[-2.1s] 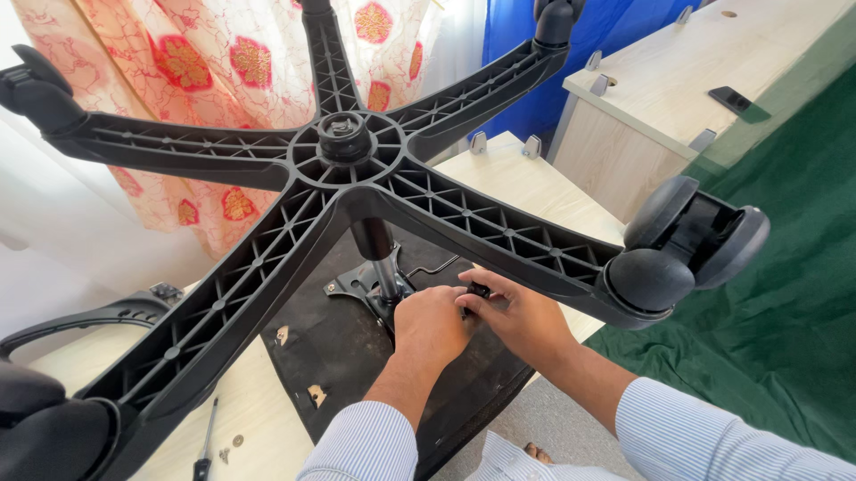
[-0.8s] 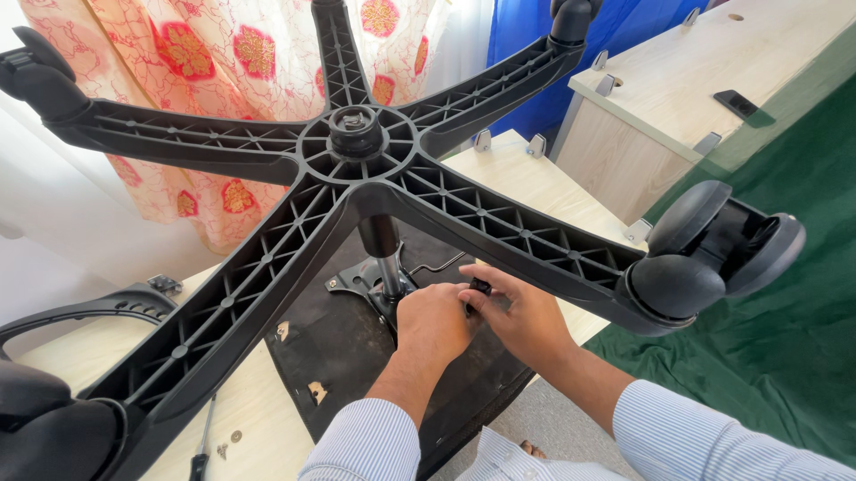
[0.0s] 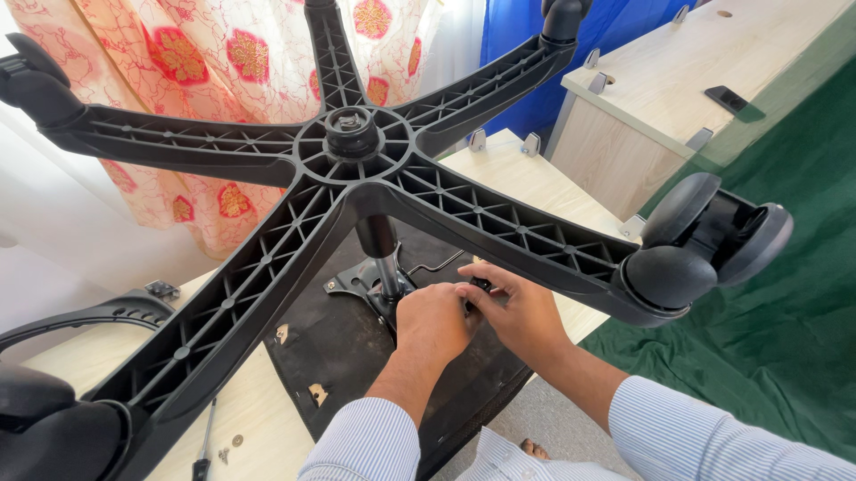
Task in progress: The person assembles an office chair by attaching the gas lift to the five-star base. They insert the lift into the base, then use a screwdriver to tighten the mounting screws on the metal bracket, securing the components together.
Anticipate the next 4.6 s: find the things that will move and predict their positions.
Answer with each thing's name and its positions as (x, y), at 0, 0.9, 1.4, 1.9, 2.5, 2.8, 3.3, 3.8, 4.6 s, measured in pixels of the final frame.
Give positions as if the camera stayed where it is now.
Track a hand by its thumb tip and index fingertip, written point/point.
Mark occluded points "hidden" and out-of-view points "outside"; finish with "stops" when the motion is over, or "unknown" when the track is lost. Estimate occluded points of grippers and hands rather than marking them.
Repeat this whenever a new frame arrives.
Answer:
left hand: (476, 311)/(458, 315) (473, 311)/(460, 311) (473, 308)/(462, 311) (472, 311)/(460, 309) (475, 309)/(467, 306) (475, 309)/(464, 309) (473, 313)/(461, 310) (467, 314)/(461, 310) (469, 313)/(464, 297)
right hand: (467, 295)/(468, 275) (460, 297)/(461, 259) (468, 295)/(458, 263) (466, 294)/(457, 269) (467, 298)/(470, 272) (468, 300)/(468, 272) (464, 306)/(462, 277) (453, 302)/(453, 270) (465, 301)/(467, 273)

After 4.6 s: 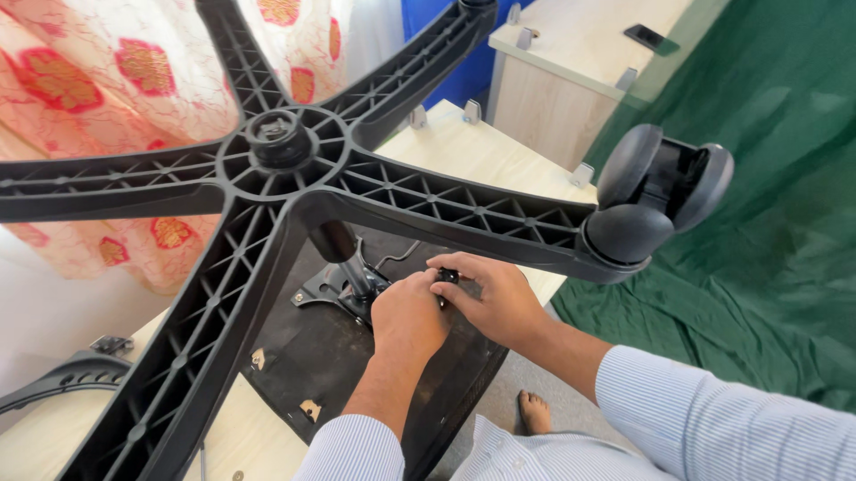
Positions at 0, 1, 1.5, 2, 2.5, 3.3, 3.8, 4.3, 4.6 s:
black-handled screwdriver: (447, 278) (447, 276) (450, 282) (453, 280) (445, 278) (408, 318) (432, 320) (439, 308) (443, 307)
left hand: (444, 299)/(436, 284) (455, 292)/(438, 287) (456, 292)/(443, 289) (448, 297)/(440, 292) (418, 303)/(411, 297) (390, 415)/(348, 388) (394, 402)/(363, 378) (397, 400)/(369, 371) (401, 404)/(374, 370)
right hand: (437, 290)/(433, 261) (442, 289)/(437, 267) (444, 284)/(453, 285) (448, 290)/(453, 281) (464, 281)/(447, 265) (404, 340)/(393, 305) (424, 336)/(420, 311) (433, 326)/(425, 303) (436, 326)/(429, 301)

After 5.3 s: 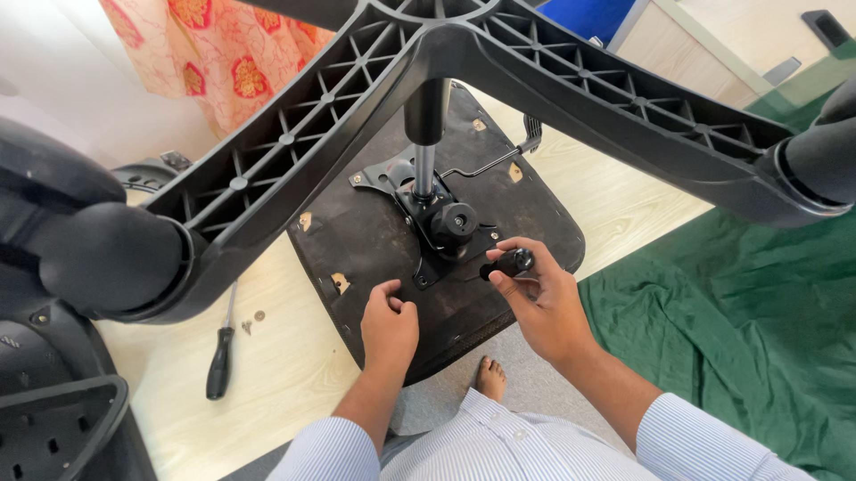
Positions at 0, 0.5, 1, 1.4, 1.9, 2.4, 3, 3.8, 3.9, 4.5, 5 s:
black-handled screwdriver: (508, 263) (504, 266) (498, 273) (499, 277) (500, 278) (500, 281) (502, 288) (502, 286) (501, 285) (456, 247) (443, 249)
small silver screw: hidden (409, 301) (405, 296) (402, 292) (419, 285) (417, 289) (421, 285) stops
left hand: (405, 306)/(395, 284) (415, 293)/(404, 290) (406, 287)/(411, 278) (410, 287)/(404, 284) (418, 285)/(417, 281) (417, 293)/(414, 288) (421, 285)/(419, 281) stops
right hand: (493, 276)/(499, 251) (489, 279)/(495, 250) (484, 286)/(486, 260) (485, 290)/(488, 263) (485, 289)/(487, 264) (487, 293)/(488, 267) (487, 300)/(488, 274) (485, 302)/(487, 277) (484, 300)/(486, 274) (449, 265)/(450, 224) (434, 269)/(435, 225)

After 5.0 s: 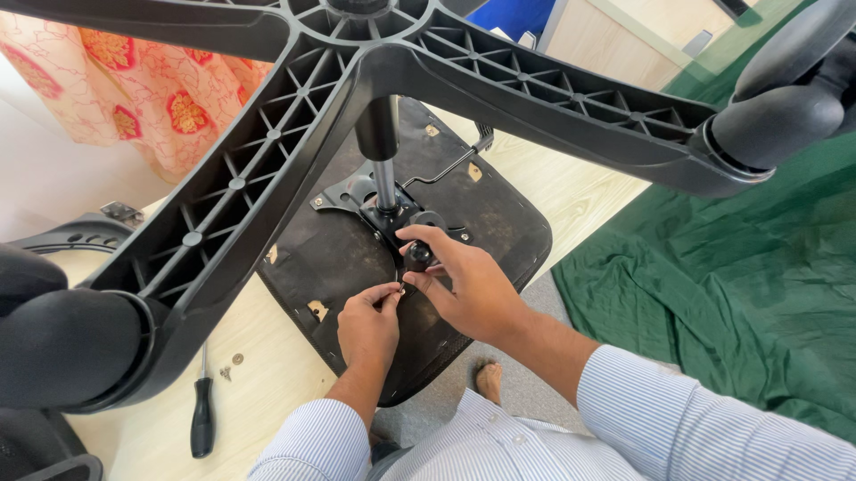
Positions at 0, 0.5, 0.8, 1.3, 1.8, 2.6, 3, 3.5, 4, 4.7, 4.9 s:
black-handled screwdriver: (416, 258) (385, 269) (377, 275) (375, 282) (379, 284) (379, 282) (379, 288) (382, 291) (375, 288) (370, 290) (368, 291)
left hand: (396, 293)/(397, 289) (404, 304)/(393, 282) (399, 303)/(399, 286) (399, 295)/(382, 275) (401, 294)/(383, 272) (403, 287)/(388, 279) (408, 295)/(391, 287) (407, 301)/(394, 284) (402, 295)/(389, 281) stops
right hand: (410, 279)/(405, 235) (386, 289)/(362, 247) (373, 296)/(359, 256) (364, 294)/(372, 253) (374, 307)/(383, 265) (379, 288)/(366, 251) (370, 313)/(373, 275) (373, 311)/(381, 281) (367, 307)/(374, 273) (370, 298)/(351, 265) (367, 308)/(359, 277)

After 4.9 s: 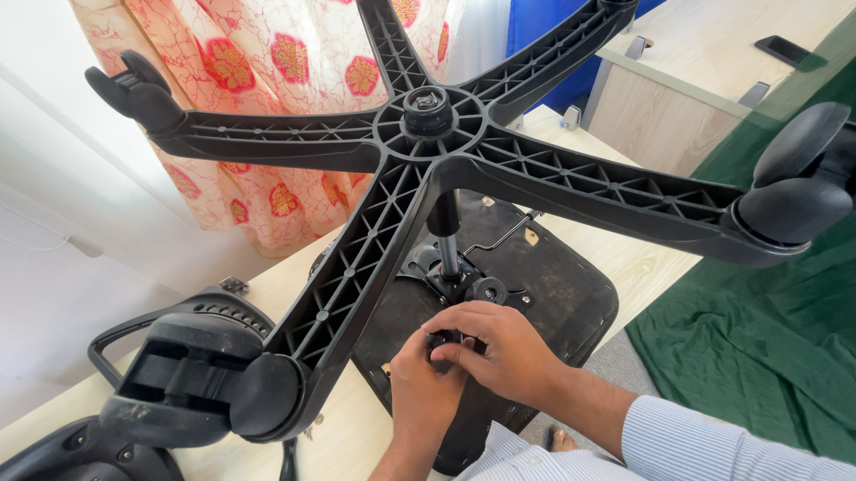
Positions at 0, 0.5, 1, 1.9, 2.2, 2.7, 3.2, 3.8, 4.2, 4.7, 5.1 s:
black-handled screwdriver: (440, 342) (446, 345) (442, 342) (439, 341) (439, 340) (442, 347) (448, 355) (453, 390) (456, 378) (455, 362) (451, 348)
left hand: (468, 345)/(453, 335) (471, 351)/(461, 332) (471, 346)/(460, 338) (461, 348)/(452, 334) (467, 346)/(460, 336) (464, 347)/(458, 324) (463, 357)/(457, 319) (473, 381)/(466, 338) (469, 375)/(466, 359) (474, 361)/(464, 341) (478, 353)/(460, 338)
right hand: (440, 357)/(431, 329) (439, 363)/(437, 333) (447, 354)/(436, 323) (439, 348)/(425, 323) (441, 356)/(426, 321) (446, 355)/(422, 326) (448, 370)/(433, 337) (457, 404)/(438, 378) (455, 397)/(448, 363) (455, 367)/(449, 336) (445, 367)/(441, 331)

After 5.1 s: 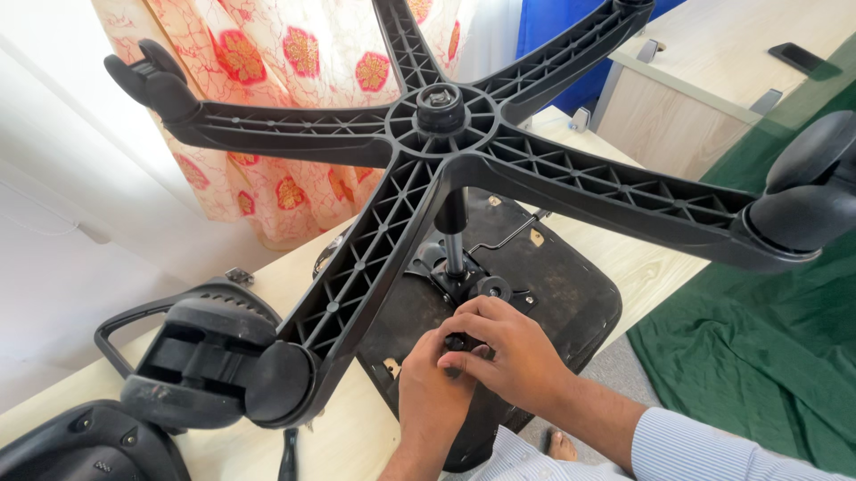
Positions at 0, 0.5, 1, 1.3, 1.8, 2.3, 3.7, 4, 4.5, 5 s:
black-handled screwdriver: (453, 346) (457, 336) (449, 326) (456, 332) (476, 339) (483, 339) (468, 323) (478, 313) (475, 317) (490, 306)
left hand: (479, 352)/(462, 337) (478, 347)/(464, 322) (464, 340)/(465, 316) (469, 344)/(467, 316) (488, 343)/(480, 324) (488, 335)/(474, 331) (487, 332)/(478, 317) (483, 330)/(474, 308) (482, 342)/(469, 310) (478, 366)/(472, 345)
right hand: (447, 364)/(445, 329) (449, 355)/(460, 322) (464, 340)/(451, 314) (459, 349)/(451, 318) (483, 345)/(462, 321) (484, 329)/(458, 320) (476, 316)/(457, 302) (468, 325)/(469, 299) (467, 335)/(467, 307) (482, 318)/(481, 291)

